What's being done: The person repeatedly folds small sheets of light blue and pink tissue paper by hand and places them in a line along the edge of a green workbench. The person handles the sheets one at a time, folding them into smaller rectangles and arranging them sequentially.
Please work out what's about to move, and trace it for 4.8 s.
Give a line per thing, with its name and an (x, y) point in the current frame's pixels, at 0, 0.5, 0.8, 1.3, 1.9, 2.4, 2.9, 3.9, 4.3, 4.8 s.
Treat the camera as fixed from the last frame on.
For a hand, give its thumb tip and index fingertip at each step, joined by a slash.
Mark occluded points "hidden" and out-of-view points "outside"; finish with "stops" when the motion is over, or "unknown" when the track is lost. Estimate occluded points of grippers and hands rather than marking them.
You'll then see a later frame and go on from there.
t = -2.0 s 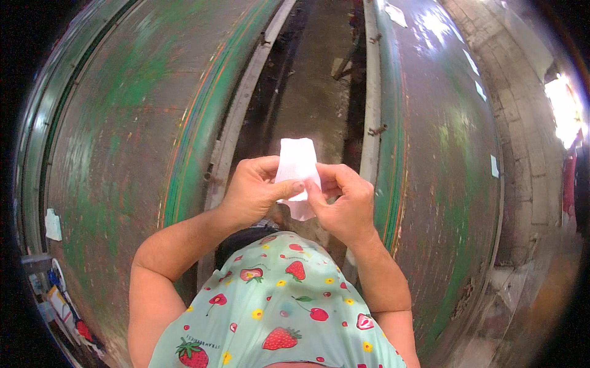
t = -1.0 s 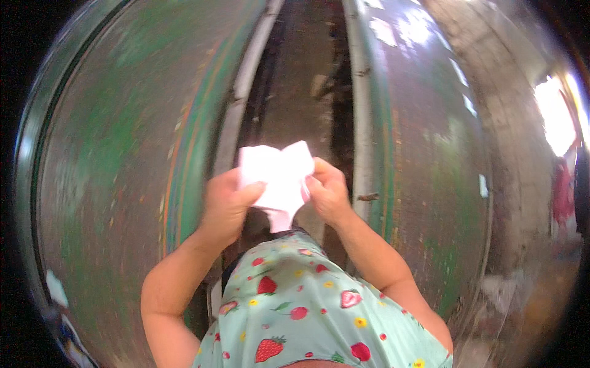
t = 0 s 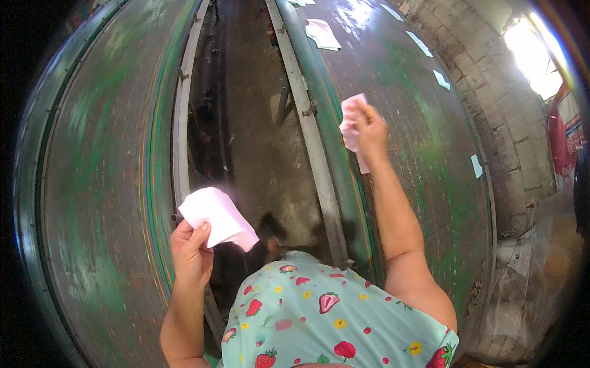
stack of pink sheets: (218, 219) (246, 253) (261, 306) (306, 339) (342, 361) outside outside (275, 342) (354, 330) (378, 339)
pink sheet: (353, 129) (363, 136) stops
pink sheet: hidden hidden hidden hidden hidden (363, 334) (439, 329) (407, 256) (387, 258) (387, 258)
left hand: (206, 224)/(206, 210) (250, 259)/(251, 248) (261, 308)/(261, 298) (305, 342)/(304, 331) (342, 359)/(342, 350) outside/(343, 367) outside (265, 347)/(268, 332) (353, 332)/(357, 324) (384, 338)/(387, 332)
right hand: (355, 110)/(352, 103) (260, 252)/(263, 239) (277, 298)/(280, 295) (324, 336)/(323, 335) (354, 362)/(353, 361) outside/(393, 366) (449, 359)/(451, 351) (429, 281)/(431, 274) (364, 336)/(370, 329) (394, 335)/(395, 336)

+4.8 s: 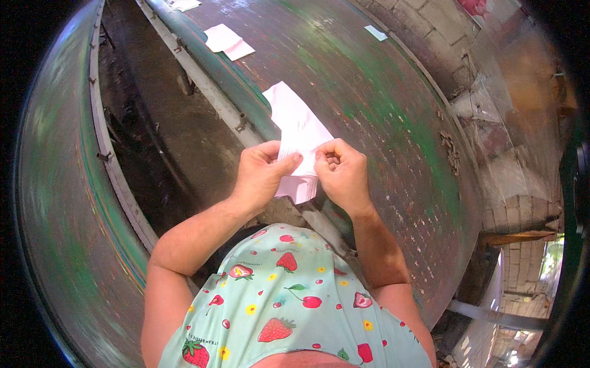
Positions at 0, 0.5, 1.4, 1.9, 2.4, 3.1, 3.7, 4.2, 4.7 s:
stack of pink sheets: (298, 166) (306, 171) (304, 151) (371, 203) (408, 252) (414, 280) (414, 277) (396, 264) (306, 235)
pink sheet: hidden hidden (399, 219) (373, 206) stops
pink sheet: hidden hidden hidden hidden hidden hidden (419, 276) (429, 296) (419, 284)
left hand: (299, 156)/(301, 151) (305, 165)/(308, 160) (301, 137)/(310, 130) (371, 209)/(375, 198) (409, 255)/(412, 247) (414, 282)/(416, 277) (413, 283)/(417, 277) (399, 250)/(398, 238) (287, 247)/(285, 224)
right hand: (317, 155)/(320, 156) (319, 163)/(322, 164) (408, 212)/(409, 213) (377, 216)/(384, 208) (413, 257)/(413, 256) (418, 286)/(418, 284) (414, 284)/(412, 284) (449, 306)/(448, 303) (424, 259)/(424, 255)

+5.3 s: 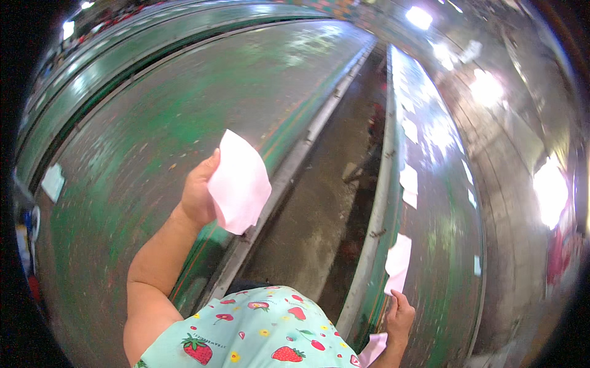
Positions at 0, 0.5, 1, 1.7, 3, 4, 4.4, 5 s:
stack of pink sheets: (239, 182) (149, 213) (213, 213) (173, 267) (124, 359) (111, 362) (165, 283) (205, 240)
pink sheet: hidden hidden hidden hidden (158, 297) (153, 324) (144, 335) (144, 335)
left hand: (216, 151)/(241, 153) (135, 202)/(142, 194) (218, 203)/(220, 202) (175, 273)/(176, 269) (115, 366)/(113, 361) outside/(98, 355) (167, 286)/(166, 276) (207, 241)/(202, 233)
right hand: (394, 301)/(393, 294) (340, 204)/(326, 198) (234, 204)/(226, 194) (182, 257)/(184, 256) (138, 274)/(145, 283) (137, 321)/(133, 318) (173, 281)/(171, 272) (213, 230)/(213, 232)

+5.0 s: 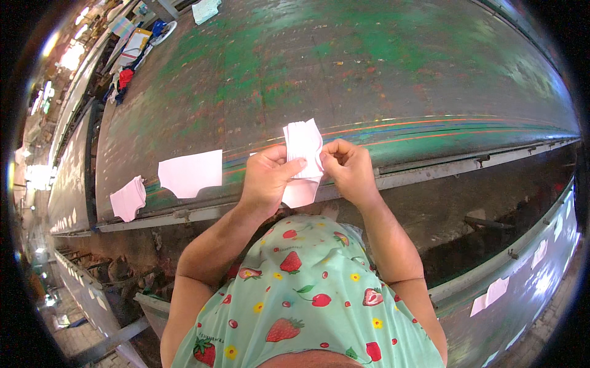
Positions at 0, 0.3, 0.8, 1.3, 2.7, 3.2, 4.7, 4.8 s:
stack of pink sheets: (302, 158) (305, 158) (224, 162) (204, 157) (450, 150) (442, 146) (513, 122) (517, 126)
pink sheet: hidden hidden (359, 125) (321, 126) (331, 128) stops
left hand: (302, 162)/(306, 150) (306, 162)/(308, 151) (176, 171)/(195, 144) (183, 164)/(201, 134) (456, 154)/(453, 145) (446, 148)/(443, 141) (515, 123)/(511, 115) (518, 126)/(514, 119)
right hand: (319, 156)/(319, 158) (319, 161)/(317, 159) (389, 98)/(384, 99) (293, 145)/(281, 131) (456, 153)/(453, 155) (448, 149)/(443, 151) (518, 130)/(516, 123) (521, 131)/(519, 124)

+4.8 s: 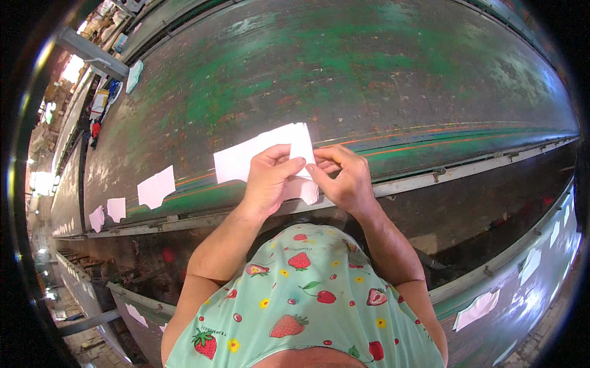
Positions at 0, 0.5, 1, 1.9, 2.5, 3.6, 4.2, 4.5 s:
stack of pink sheets: (301, 160) (318, 157) (314, 154) (439, 126) (456, 129) (496, 129) (502, 111) (509, 116)
left hand: (300, 161)/(303, 149) (312, 155)/(317, 146) (308, 159)/(313, 146) (432, 119)/(431, 111) (455, 129)/(455, 123) (500, 132)/(497, 125) (501, 108)/(495, 98) (506, 112)/(504, 104)
right hand: (314, 166)/(317, 154) (330, 151)/(327, 153) (326, 153)/(327, 152) (460, 129)/(455, 121) (462, 131)/(463, 128) (497, 130)/(495, 131) (524, 121)/(521, 117) (521, 134)/(521, 126)

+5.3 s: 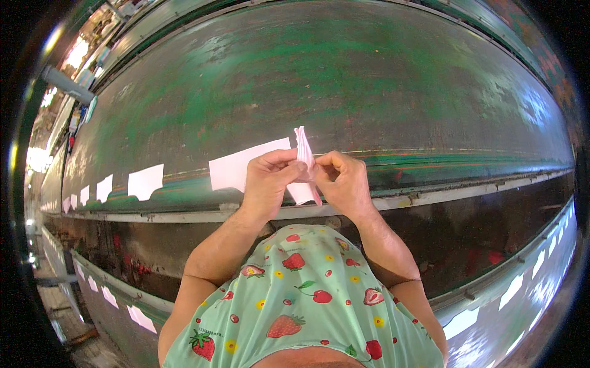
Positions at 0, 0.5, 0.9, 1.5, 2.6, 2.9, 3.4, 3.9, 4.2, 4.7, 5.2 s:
stack of pink sheets: (304, 164) (335, 163) (327, 164) (317, 124) (460, 156) (455, 156) (475, 153) (491, 155) (489, 150) (485, 147) (483, 147)
pink sheet: hidden hidden hidden (394, 141) (407, 141) stops
pink sheet: hidden hidden hidden hidden hidden hidden hidden (488, 156) (480, 162) (489, 159) (507, 127)
left hand: (301, 165)/(306, 153) (335, 164)/(338, 155) (324, 154)/(326, 153) (302, 114)/(307, 107) (462, 155)/(461, 148) (456, 155)/(455, 149) (479, 154)/(476, 146) (490, 148)/(488, 147) (486, 136)/(483, 131) (482, 132)/(481, 132) (481, 130)/(480, 133)
right hand: (316, 167)/(318, 165) (341, 167)/(339, 165) (335, 161)/(337, 160) (428, 140)/(424, 130) (467, 158)/(466, 154) (461, 156)/(461, 155) (479, 155)/(477, 154) (497, 154)/(495, 153) (498, 154)/(495, 150) (500, 150)/(497, 141) (514, 131)/(513, 120)

